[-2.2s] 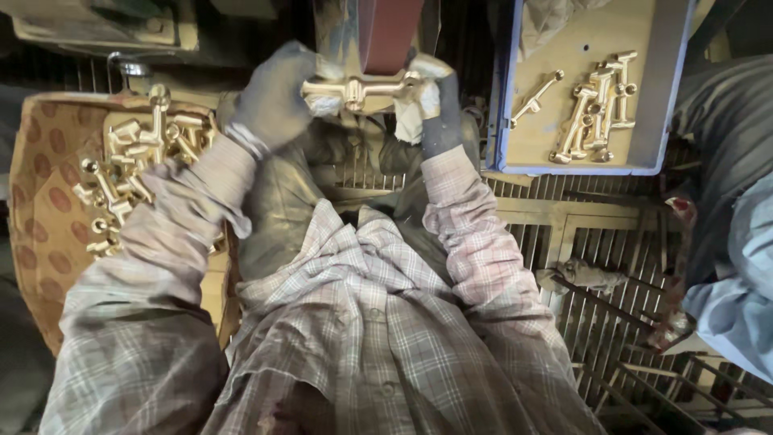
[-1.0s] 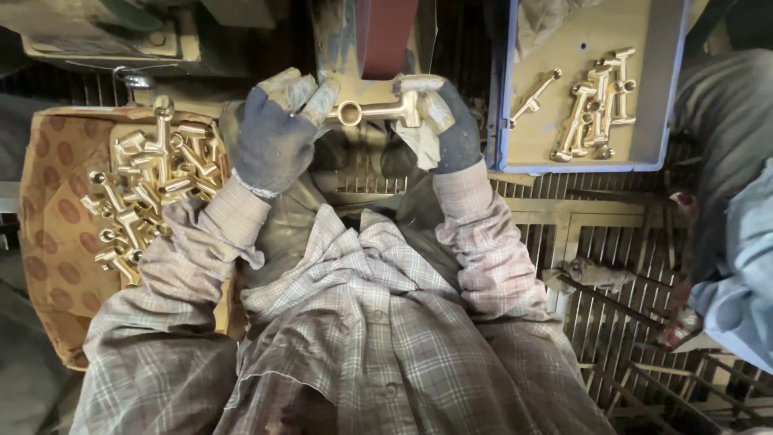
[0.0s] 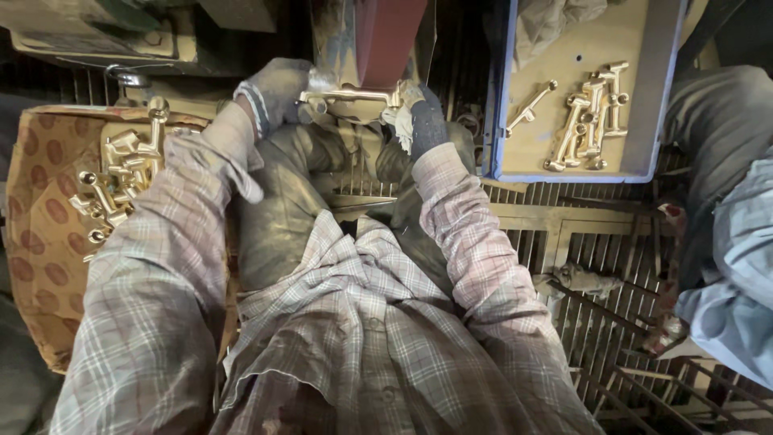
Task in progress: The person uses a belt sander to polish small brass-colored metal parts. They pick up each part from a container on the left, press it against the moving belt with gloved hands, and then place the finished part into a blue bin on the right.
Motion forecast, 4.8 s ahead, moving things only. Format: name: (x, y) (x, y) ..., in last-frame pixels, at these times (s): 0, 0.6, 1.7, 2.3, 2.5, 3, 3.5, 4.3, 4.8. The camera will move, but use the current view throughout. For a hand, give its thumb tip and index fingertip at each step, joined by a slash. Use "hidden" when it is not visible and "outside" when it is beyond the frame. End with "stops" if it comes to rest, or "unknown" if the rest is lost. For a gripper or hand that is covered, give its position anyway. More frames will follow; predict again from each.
brass T-shaped fitting: (353, 95) (366, 82) (367, 80) (350, 95) (363, 97) (369, 78) (359, 95) (445, 204) (433, 181)
small white rag: (399, 121) (408, 112) (412, 106) (404, 120) (415, 117) (411, 106) (405, 119) (459, 163) (494, 192)
left hand: (317, 81)/(330, 75) (329, 87)/(327, 74) (319, 96)/(324, 80) (319, 95)/(325, 88) (329, 92)/(336, 90) (321, 97)/(329, 74) (328, 89)/(324, 85) (401, 200)/(424, 206) (415, 215)/(407, 199)
right hand: (411, 87)/(401, 83) (430, 68)/(418, 54) (431, 61)/(421, 52) (417, 78)/(401, 86) (424, 80)/(414, 72) (429, 66)/(424, 48) (415, 76)/(402, 88) (408, 224)/(404, 210) (491, 203)/(491, 192)

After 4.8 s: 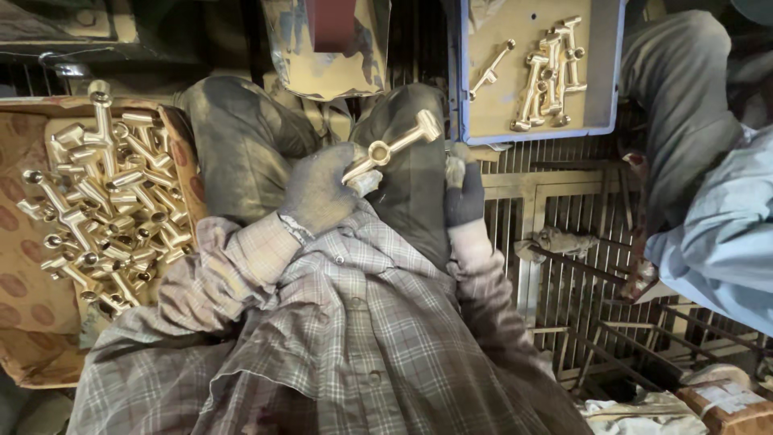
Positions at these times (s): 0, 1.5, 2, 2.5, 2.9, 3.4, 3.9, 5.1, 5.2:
brass T-shaped fitting: (389, 147) (309, 79) (301, 60) (293, 61) (315, 88) (303, 62) (304, 58) (311, 63) (300, 55)
small white rag: (457, 157) (357, 100) (353, 89) (343, 89) (369, 111) (355, 86) (351, 85) (361, 85) (356, 80)
left hand: (375, 184)/(365, 168) (258, 78)/(274, 70) (277, 69)/(265, 54) (265, 70)/(262, 54) (264, 104)/(267, 74) (273, 63)/(265, 47) (261, 53)/(266, 42) (267, 80)/(266, 55) (274, 64)/(261, 45)
right hand: (455, 168)/(454, 158) (365, 58)/(352, 71) (368, 50)/(353, 42) (360, 67)/(353, 51) (389, 57)/(368, 44) (369, 46)/(365, 33) (364, 50)/(362, 38) (369, 36)/(361, 16) (363, 35)/(357, 18)

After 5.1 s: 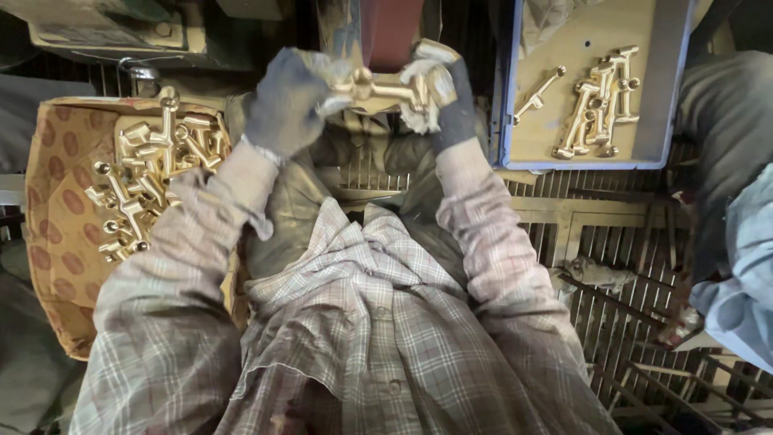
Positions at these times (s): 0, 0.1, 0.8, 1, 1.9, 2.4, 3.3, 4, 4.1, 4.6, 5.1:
brass T-shaped fitting: (376, 88) (364, 78) (355, 84) (359, 86) (364, 87) (373, 88) (367, 84) (370, 100) (373, 97) (366, 81) (359, 95)
left hand: (332, 102)/(335, 79) (340, 86)/(331, 68) (334, 65)/(332, 76) (333, 100)/(331, 76) (332, 81)/(335, 78) (329, 96)/(338, 78) (332, 92)/(339, 71) (344, 112)/(342, 94) (345, 106)/(340, 89) (335, 92)/(334, 73) (331, 77)/(342, 89)
right hand: (434, 66)/(428, 46) (427, 63)/(422, 46) (415, 78)/(406, 79) (421, 80)/(415, 73) (422, 72)/(401, 73) (434, 69)/(433, 52) (434, 68)/(421, 67) (428, 78)/(420, 68) (431, 76)/(425, 63) (431, 67)/(415, 71) (427, 83)/(411, 80)

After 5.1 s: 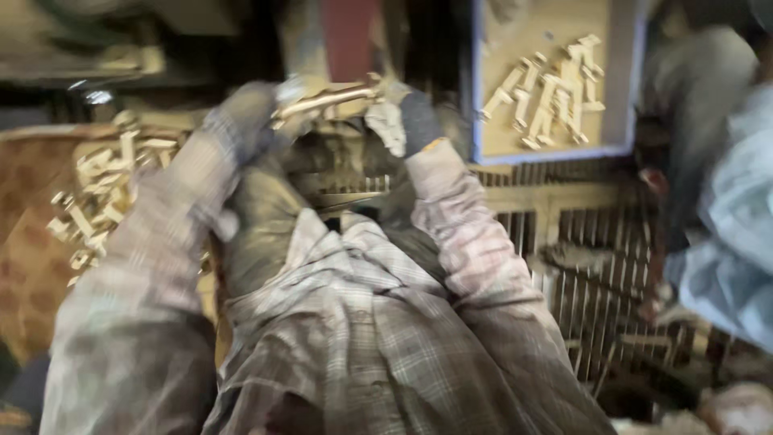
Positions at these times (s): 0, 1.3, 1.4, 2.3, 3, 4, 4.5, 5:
brass T-shaped fitting: (326, 101) (584, 122) (586, 126) (583, 91) (542, 100) (532, 120) stops
brass T-shaped fitting: hidden hidden hidden hidden hidden (421, 197) (401, 167) (398, 158)
small white rag: (386, 124) hidden hidden hidden hidden hidden (470, 197) (433, 166)
small heap of brass fittings: (550, 97) (550, 97) (550, 97) (550, 94) (522, 91) (526, 82) stops
left hand: (296, 85)/(309, 97) (300, 171)/(268, 142) (302, 154)/(269, 132) (310, 145)/(279, 126) (308, 167)/(281, 146) (400, 192)/(410, 171) (348, 185)/(365, 149) (370, 173)/(375, 151)
right hand: (392, 86)/(376, 84) (589, 124)/(603, 115) (604, 120)/(617, 112) (580, 109)/(587, 112) (528, 116)/(540, 116) (444, 209)/(440, 188) (467, 187)/(473, 173) (453, 137)/(440, 121)

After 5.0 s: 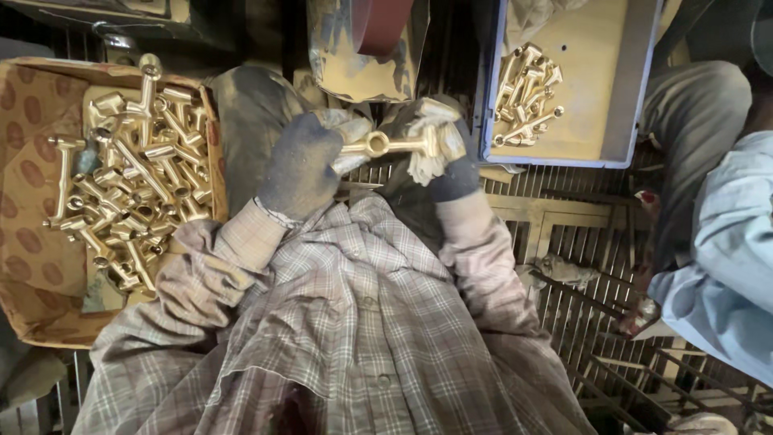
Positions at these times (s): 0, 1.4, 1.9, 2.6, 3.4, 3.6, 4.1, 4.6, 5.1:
brass T-shaped fitting: (389, 144) (358, 89) (351, 61) (362, 87) (350, 57) (354, 64) (347, 63) (366, 65) (354, 58)
small white rag: (426, 157) (409, 112) (393, 93) (404, 116) (394, 87) (395, 93) (395, 97) (408, 101) (403, 94)
left hand: (357, 154)/(364, 131) (342, 94)/(335, 72) (318, 72)/(323, 52) (305, 97)/(327, 62) (323, 59)/(322, 42) (312, 62)/(316, 47) (312, 55)/(314, 45) (314, 74)/(327, 36) (322, 66)/(326, 46)
right hand: (450, 128)/(439, 111) (421, 75)/(409, 62) (411, 65)/(401, 57) (426, 73)/(405, 65) (411, 60)/(411, 44) (411, 59)/(408, 47) (407, 65)/(399, 59) (424, 72)/(418, 48) (415, 65)/(403, 52)

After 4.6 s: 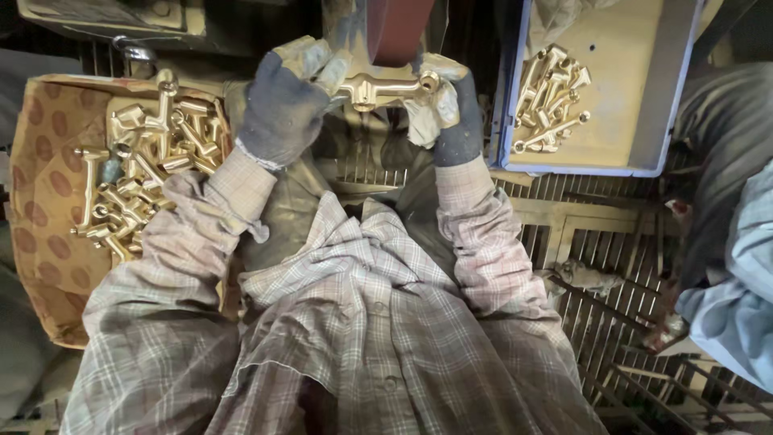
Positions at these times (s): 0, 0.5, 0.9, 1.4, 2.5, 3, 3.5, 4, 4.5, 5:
brass T-shaped fitting: (380, 88) (368, 77) (369, 80) (378, 88) (366, 80) (371, 74) (364, 88) (387, 99) (370, 90) (370, 85)
left hand: (329, 98)/(342, 63) (336, 87)/(340, 67) (336, 84)/(339, 68) (345, 96)/(351, 66) (333, 104)/(339, 80) (345, 84)/(333, 72) (323, 87)/(334, 81) (343, 105)/(348, 76) (327, 77)/(335, 69) (337, 97)/(340, 71)
right hand: (439, 93)/(433, 68) (429, 81)/(418, 68) (436, 93)/(422, 81) (444, 64)/(436, 47) (436, 80)/(414, 79) (433, 78)/(427, 59) (429, 88)/(416, 81) (446, 88)/(441, 66) (430, 76)/(417, 72) (439, 77)/(419, 83)

